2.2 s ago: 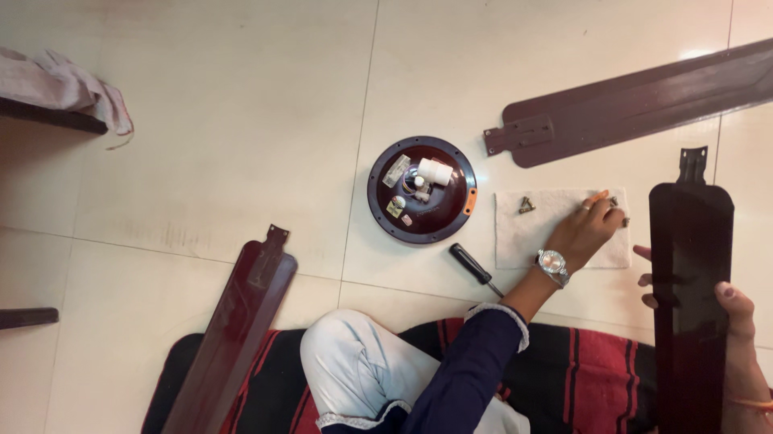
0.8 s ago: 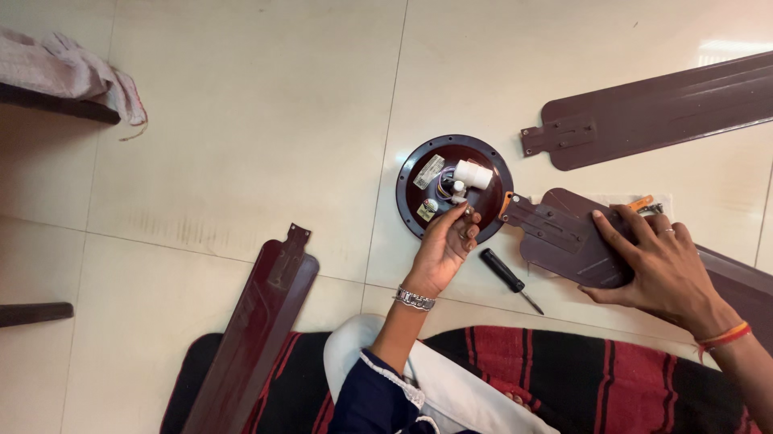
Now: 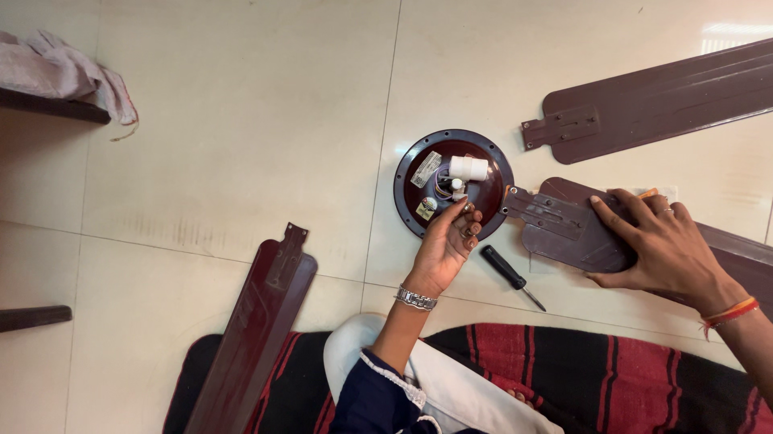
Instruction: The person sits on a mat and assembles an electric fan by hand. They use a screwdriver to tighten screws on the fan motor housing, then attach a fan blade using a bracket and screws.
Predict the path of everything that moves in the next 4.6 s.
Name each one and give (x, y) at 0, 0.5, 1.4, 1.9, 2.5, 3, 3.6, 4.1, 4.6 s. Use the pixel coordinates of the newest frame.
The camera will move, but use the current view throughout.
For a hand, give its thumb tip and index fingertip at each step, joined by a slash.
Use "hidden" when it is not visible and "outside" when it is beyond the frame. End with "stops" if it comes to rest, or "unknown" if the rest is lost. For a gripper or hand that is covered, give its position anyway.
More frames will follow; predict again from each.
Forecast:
small metal screws: (469, 210) (469, 209) (473, 207) (475, 208) (486, 210) stops
left hand: (459, 201)/(467, 208) (460, 199)/(469, 207) (463, 201)/(471, 208) (466, 202)/(475, 208) (477, 211)/(491, 203) stops

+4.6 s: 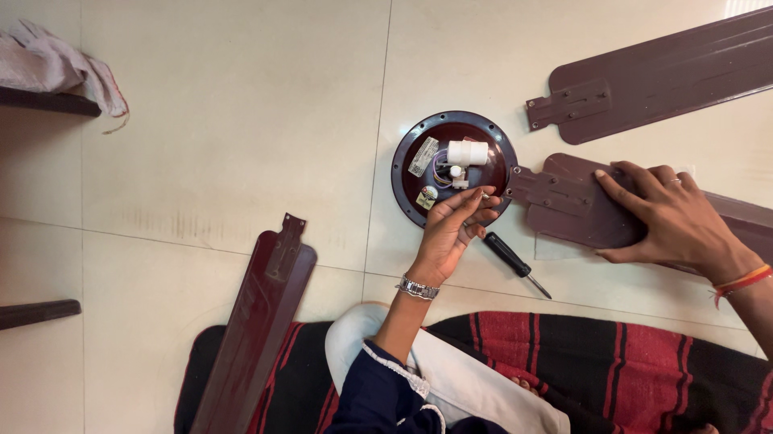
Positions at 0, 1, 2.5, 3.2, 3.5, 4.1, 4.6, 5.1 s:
dark brown fan blade: (640, 215) (645, 215) (646, 208) (646, 202) (646, 204) (659, 207) (679, 249) (698, 264)
small metal screws: (487, 195) hidden (486, 195) (487, 196) (486, 196) (474, 209) hidden hidden
right hand: (600, 262)/(601, 180) (616, 263)/(624, 183) (612, 256)/(630, 173) (601, 249)/(629, 168) (602, 251)/(628, 168) (611, 253)/(647, 170) (601, 264)/(646, 193) (600, 258)/(646, 195)

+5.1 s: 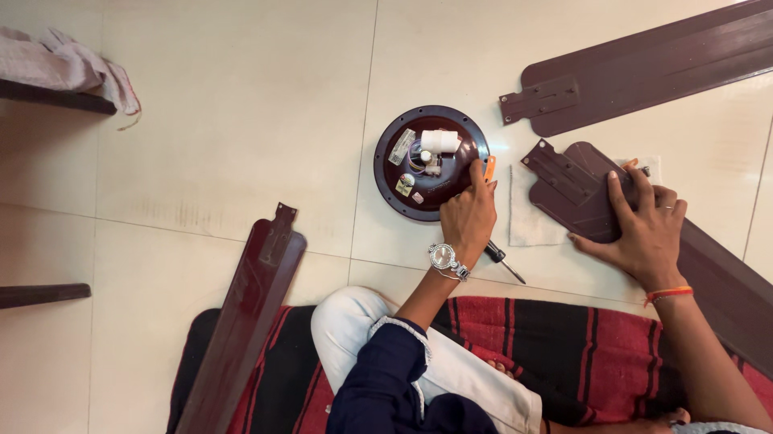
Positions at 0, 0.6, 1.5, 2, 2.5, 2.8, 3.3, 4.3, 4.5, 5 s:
dark brown fan blade: (658, 241) (665, 250) (643, 231) stops
small orange gasket: (489, 170) (497, 185) (499, 176) (500, 171) (480, 193) (477, 190) (490, 182) (485, 166) stops
small metal screws: hidden hidden (425, 183) (432, 183) (450, 201) (451, 203) (445, 199) (434, 191) stops
left hand: (494, 182)/(477, 162) (460, 192)/(460, 188) (425, 172)/(435, 185) (433, 172)/(442, 185) (481, 198)/(483, 192) (474, 195)/(472, 193) (477, 205)/(483, 185) (455, 172)/(461, 177) stops
right hand: (573, 242)/(613, 180) (572, 245)/(607, 187) (496, 185)/(497, 166) (502, 174)/(505, 160) (495, 190)/(490, 187) (498, 182)/(496, 180) (503, 185)/(497, 183) (492, 169)/(493, 153) stops

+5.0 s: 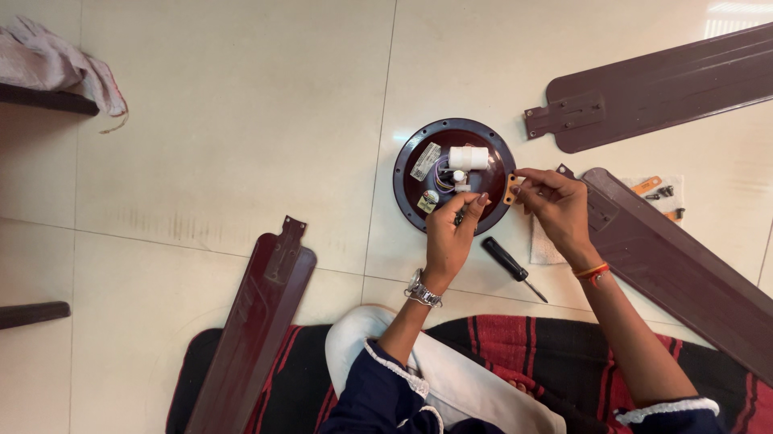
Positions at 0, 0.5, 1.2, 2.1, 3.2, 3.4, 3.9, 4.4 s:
dark brown fan blade: (668, 257) (668, 257) (668, 257) (667, 258) (644, 221) (642, 216) stops
right hand: (517, 190)/(516, 172) (516, 189)/(515, 172) (574, 231)/(609, 184) (633, 294)/(675, 213) (643, 272)/(618, 196) (641, 266)/(618, 192) stops

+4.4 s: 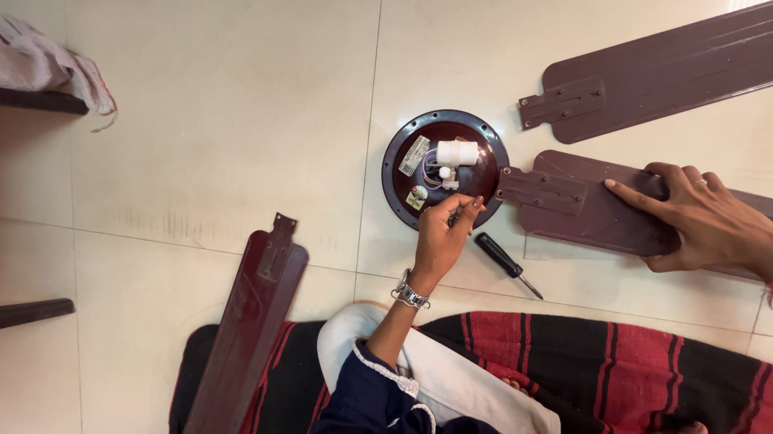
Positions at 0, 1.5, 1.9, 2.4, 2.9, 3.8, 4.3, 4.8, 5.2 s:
small metal screws: (453, 218) (453, 219) (466, 218) (494, 202) (516, 170) hidden hidden hidden hidden
left hand: (480, 201)/(483, 212) (477, 204)/(483, 212) (481, 213)/(492, 207) (500, 196)/(510, 190) (520, 166)/(518, 169) (508, 159)/(502, 153) (514, 157)/(509, 160) (507, 163)/(507, 170) (508, 159)/(509, 164)

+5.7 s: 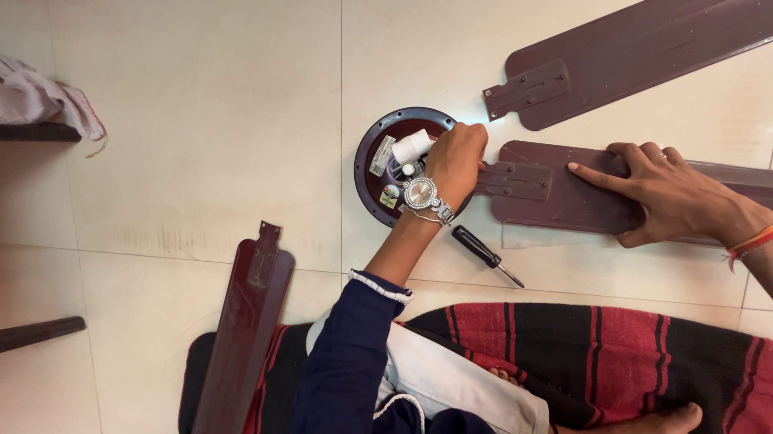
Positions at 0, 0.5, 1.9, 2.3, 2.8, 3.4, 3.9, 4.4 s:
left hand: (480, 144)/(474, 153) (480, 148)/(481, 156) (476, 231)/(478, 207) (468, 228)/(476, 193) (462, 233)/(470, 195) (468, 236)/(474, 194) (469, 233)/(477, 193) (470, 230)/(461, 194)
right hand: (615, 250)/(574, 175) (613, 251)/(571, 175) (619, 250)/(578, 174) (626, 251)/(580, 174) (635, 249)/(582, 173) (640, 244)/(586, 172) (644, 244)/(587, 171) (638, 246)/(586, 172)

